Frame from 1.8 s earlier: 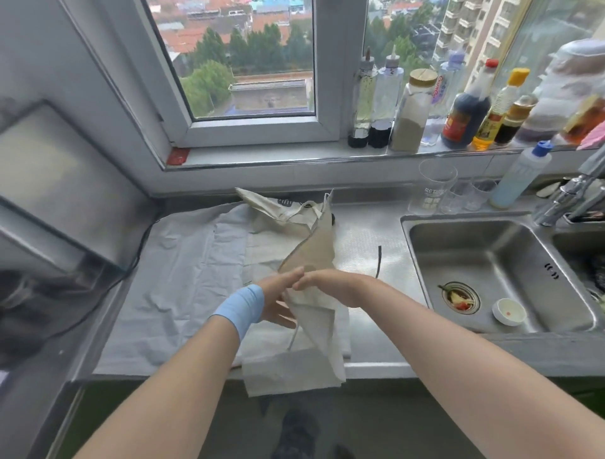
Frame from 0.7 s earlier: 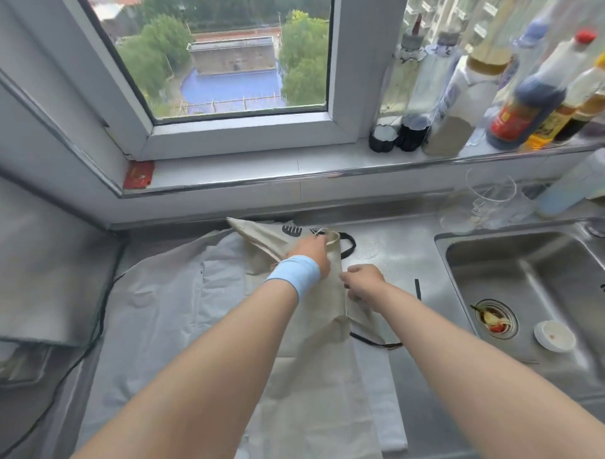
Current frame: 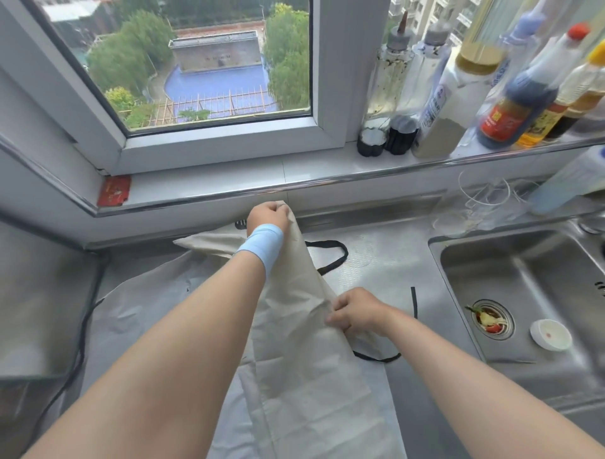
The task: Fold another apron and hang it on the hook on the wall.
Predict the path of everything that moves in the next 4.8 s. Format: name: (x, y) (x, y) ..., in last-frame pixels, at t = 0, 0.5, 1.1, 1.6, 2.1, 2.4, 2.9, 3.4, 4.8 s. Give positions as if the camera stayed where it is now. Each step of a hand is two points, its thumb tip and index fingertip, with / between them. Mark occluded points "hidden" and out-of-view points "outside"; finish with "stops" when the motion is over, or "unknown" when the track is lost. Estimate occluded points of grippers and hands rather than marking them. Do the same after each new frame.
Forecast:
cream apron with COOKING print and cream straps: (302, 331) (317, 342) (304, 348) (287, 323) (276, 309) (274, 313) (267, 309) (258, 302) (270, 315)
left hand: (282, 208)/(287, 209) (304, 287)/(306, 263) (249, 302)/(257, 289) (199, 246)/(213, 235) (176, 220)/(188, 220) (189, 227)/(203, 222) (176, 217)/(187, 190) (127, 171)/(131, 169) (236, 312)/(232, 312)
right hand: (328, 323)/(333, 322) (341, 300)/(345, 312) (301, 301)/(290, 293) (261, 249)/(263, 237) (240, 194)/(253, 197) (221, 233)/(242, 235) (216, 201)/(218, 207) (263, 141)/(268, 161) (297, 306)/(297, 305)

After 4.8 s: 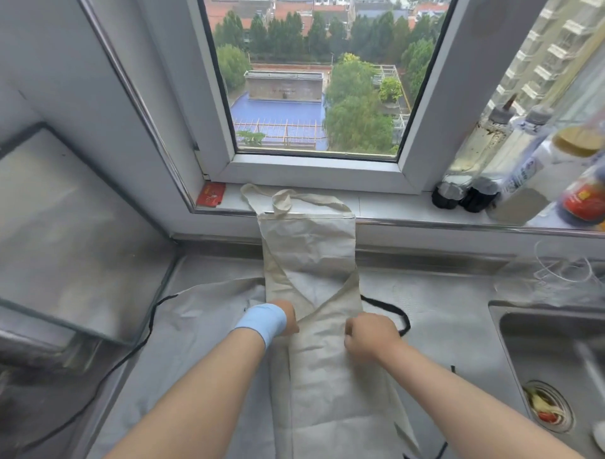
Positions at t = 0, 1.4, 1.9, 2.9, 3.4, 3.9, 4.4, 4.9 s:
cream apron with COOKING print and cream straps: (323, 336) (324, 322) (324, 369) (331, 399) (343, 419) (325, 353) (317, 334) (316, 328)
left hand: (294, 325)/(288, 324) (320, 222)/(337, 203) (290, 369)/(299, 345) outside outside (272, 408)/(269, 383) (298, 390)/(310, 355) (293, 350)/(295, 336)
right hand: (352, 334)/(349, 333) (349, 265)/(354, 264) (327, 406)/(321, 382) outside/(328, 430) outside (375, 396)/(357, 371) (380, 375)/(358, 346) (351, 323)/(341, 316)

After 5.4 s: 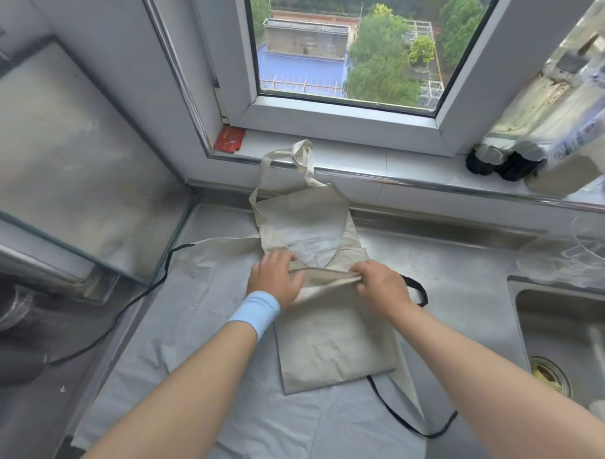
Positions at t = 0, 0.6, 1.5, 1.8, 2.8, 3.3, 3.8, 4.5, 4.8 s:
cream apron with COOKING print and cream straps: (323, 289) (318, 289) (330, 312) (346, 366) (323, 339) (317, 339) (322, 338) (323, 328) (324, 325)
left hand: (301, 272)/(293, 260) (291, 302)/(300, 285) (303, 371)/(311, 366) (310, 377)/(307, 368) (317, 332)/(312, 304) (309, 375)/(308, 350) (303, 413)/(305, 350) (289, 320)/(281, 304) (326, 336)/(321, 307)
right hand: (358, 281)/(354, 277) (347, 330)/(340, 294) (370, 373)/(370, 361) (398, 372)/(400, 375) (346, 301)/(332, 281) (330, 338)/(336, 307) (358, 373)/(354, 365) (340, 301)/(350, 299) (351, 311)/(356, 305)

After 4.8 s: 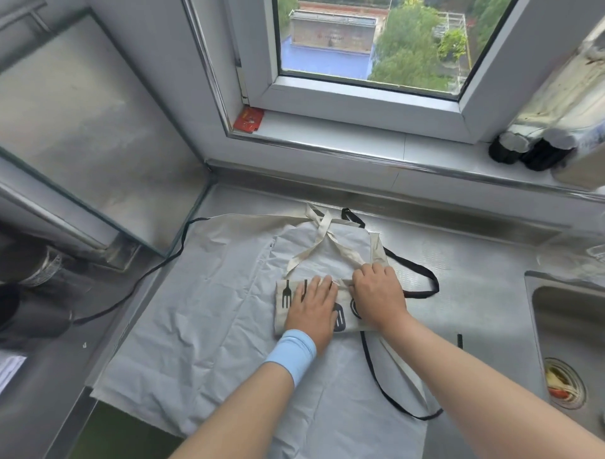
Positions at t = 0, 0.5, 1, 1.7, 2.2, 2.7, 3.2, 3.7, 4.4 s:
cream apron with COOKING print and cream straps: (333, 306) (332, 307) (331, 306) (329, 297) (329, 295) (326, 288) (325, 282) (331, 281) (336, 286)
left hand: (334, 315)/(331, 288) (310, 313)/(307, 291) (308, 323)/(312, 315) (303, 303)/(299, 301) (310, 315)/(315, 314) (300, 306)/(301, 300) (297, 279)/(307, 272) (320, 297)/(328, 269) (312, 292)/(322, 288)
right hand: (361, 293)/(366, 288) (357, 304)/(355, 275) (348, 337)/(348, 321) (351, 304)/(363, 301) (360, 305)/(351, 304) (363, 294)/(359, 297) (352, 269)/(356, 270) (344, 292)/(341, 265) (360, 297)/(363, 291)

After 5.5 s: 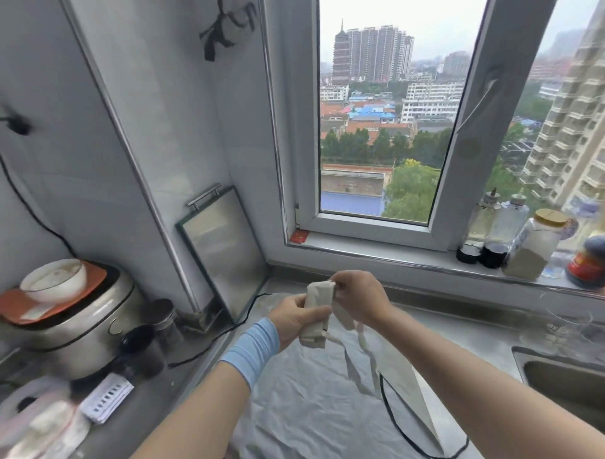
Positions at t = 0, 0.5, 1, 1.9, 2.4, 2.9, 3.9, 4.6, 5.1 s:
cream apron with COOKING print and cream straps: (319, 312) (271, 269) (272, 233) (258, 223) (275, 300) (269, 290) (310, 352) (305, 369) (303, 370)
left hand: (332, 314)/(326, 309) (284, 285)/(292, 279) (286, 247)/(285, 243) (268, 223)/(271, 230) (262, 316)/(280, 314) (265, 291)/(261, 284) (302, 353)/(300, 358) (295, 377)/(306, 363) (303, 369)/(306, 367)
right hand: (328, 288)/(327, 287) (283, 264)/(274, 261) (264, 221)/(273, 224) (306, 229)/(294, 253) (308, 241)/(320, 250) (278, 254)/(279, 255) (313, 336)/(313, 342) (313, 365)/(309, 370) (308, 365)/(308, 370)

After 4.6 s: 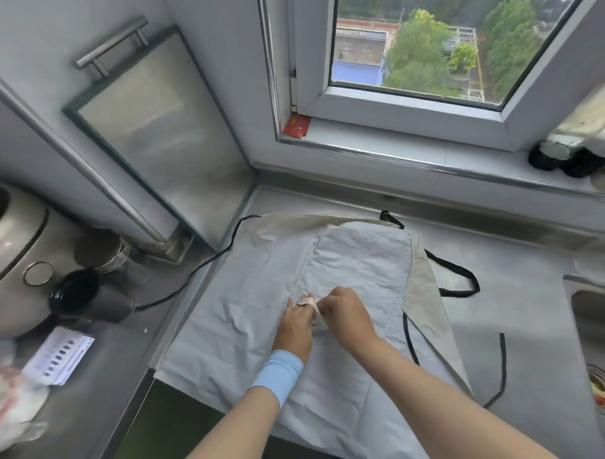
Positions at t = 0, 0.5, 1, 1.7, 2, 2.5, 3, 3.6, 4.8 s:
cream apron with COOKING print and cream straps: (314, 314) (313, 318) (312, 319) (307, 309) (315, 290) (240, 247) (156, 70) outside hidden
left hand: (302, 323)/(314, 305) (312, 316)/(315, 314) (312, 315)/(315, 313) (308, 299)/(297, 292) (312, 288)/(307, 268) (229, 200)/(230, 231) outside/(131, 10) unknown
right hand: (325, 311)/(320, 317) (319, 312)/(319, 319) (320, 313)/(321, 318) (322, 293)/(322, 299) (315, 255)/(316, 260) (230, 190)/(224, 197) outside unknown

